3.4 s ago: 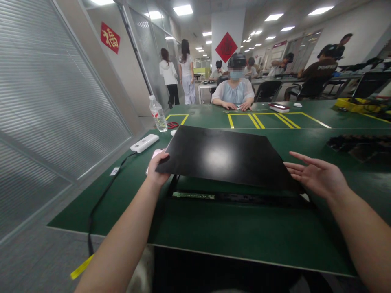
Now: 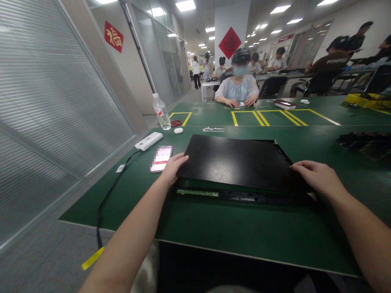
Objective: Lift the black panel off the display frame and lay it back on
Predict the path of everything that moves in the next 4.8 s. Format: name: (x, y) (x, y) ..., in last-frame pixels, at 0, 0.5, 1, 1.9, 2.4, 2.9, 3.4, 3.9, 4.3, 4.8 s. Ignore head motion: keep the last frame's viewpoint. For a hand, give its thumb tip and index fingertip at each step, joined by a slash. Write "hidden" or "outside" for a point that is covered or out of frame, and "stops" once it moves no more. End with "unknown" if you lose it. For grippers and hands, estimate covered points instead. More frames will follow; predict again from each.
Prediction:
left hand: (191, 158)/(191, 154) (191, 159)/(191, 152) (192, 160)/(191, 153) (191, 162)/(190, 153) (192, 162)/(190, 154) (192, 163)/(190, 154) (193, 163)/(190, 154) (193, 163)/(190, 153) (192, 165)/(190, 159) (192, 167)/(189, 163)

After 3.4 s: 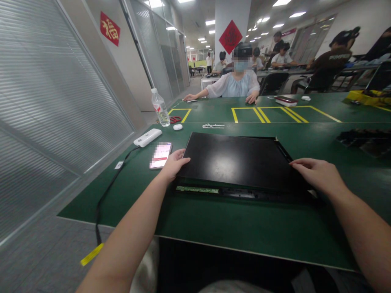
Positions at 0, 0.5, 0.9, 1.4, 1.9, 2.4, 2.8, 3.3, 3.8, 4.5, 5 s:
left hand: (192, 160)/(190, 151) (192, 159)/(190, 150) (192, 162)/(190, 156) (191, 164)/(189, 160) (191, 165)/(189, 161) (191, 165)/(188, 161) (191, 165)/(188, 161) (190, 165)/(189, 157) (200, 178)/(201, 166) (196, 187)/(202, 165) (194, 187)/(201, 164)

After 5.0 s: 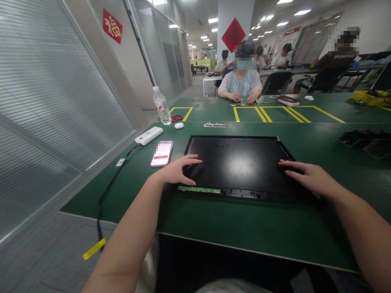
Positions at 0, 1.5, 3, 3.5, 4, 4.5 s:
left hand: (194, 185)/(202, 162) (193, 184)/(204, 163) (185, 161)/(187, 159) (182, 157)/(188, 155) (184, 154)/(184, 147) (189, 152)/(185, 147)
right hand: (285, 171)/(277, 164) (284, 171)/(277, 166) (293, 167)/(294, 162) stops

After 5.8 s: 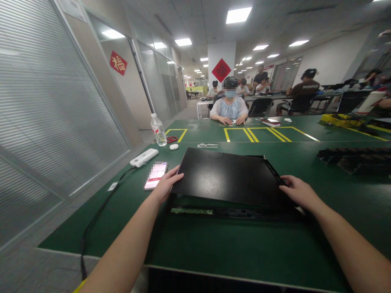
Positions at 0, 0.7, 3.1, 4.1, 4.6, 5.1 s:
flat black panel: (225, 175) (227, 171) (316, 166) (301, 162) (294, 160) (253, 168)
left hand: (185, 175)/(185, 165) (183, 173)/(182, 160) (190, 189)/(192, 180) (190, 189)/(192, 181) (189, 182)/(189, 172) (179, 167)/(184, 167)
right hand: (280, 185)/(279, 179) (284, 176)/(281, 174) (315, 178)/(328, 177) unknown

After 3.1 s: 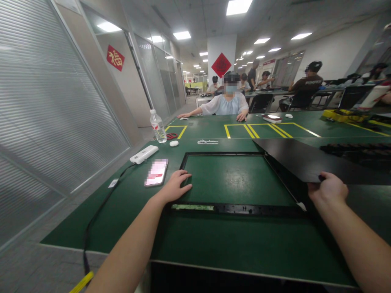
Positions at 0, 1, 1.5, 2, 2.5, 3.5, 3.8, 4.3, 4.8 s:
flat black panel: (318, 161) (303, 157) (296, 155) (255, 164) (238, 170) (227, 170) (227, 171) stops
left hand: (191, 185)/(192, 177) (191, 185)/(192, 177) (190, 178)/(190, 169) (179, 163)/(184, 163) (180, 170)/(184, 165) (179, 169)/(180, 163) (180, 171)/(181, 166) (182, 172)/(184, 165) (186, 174)/(186, 167)

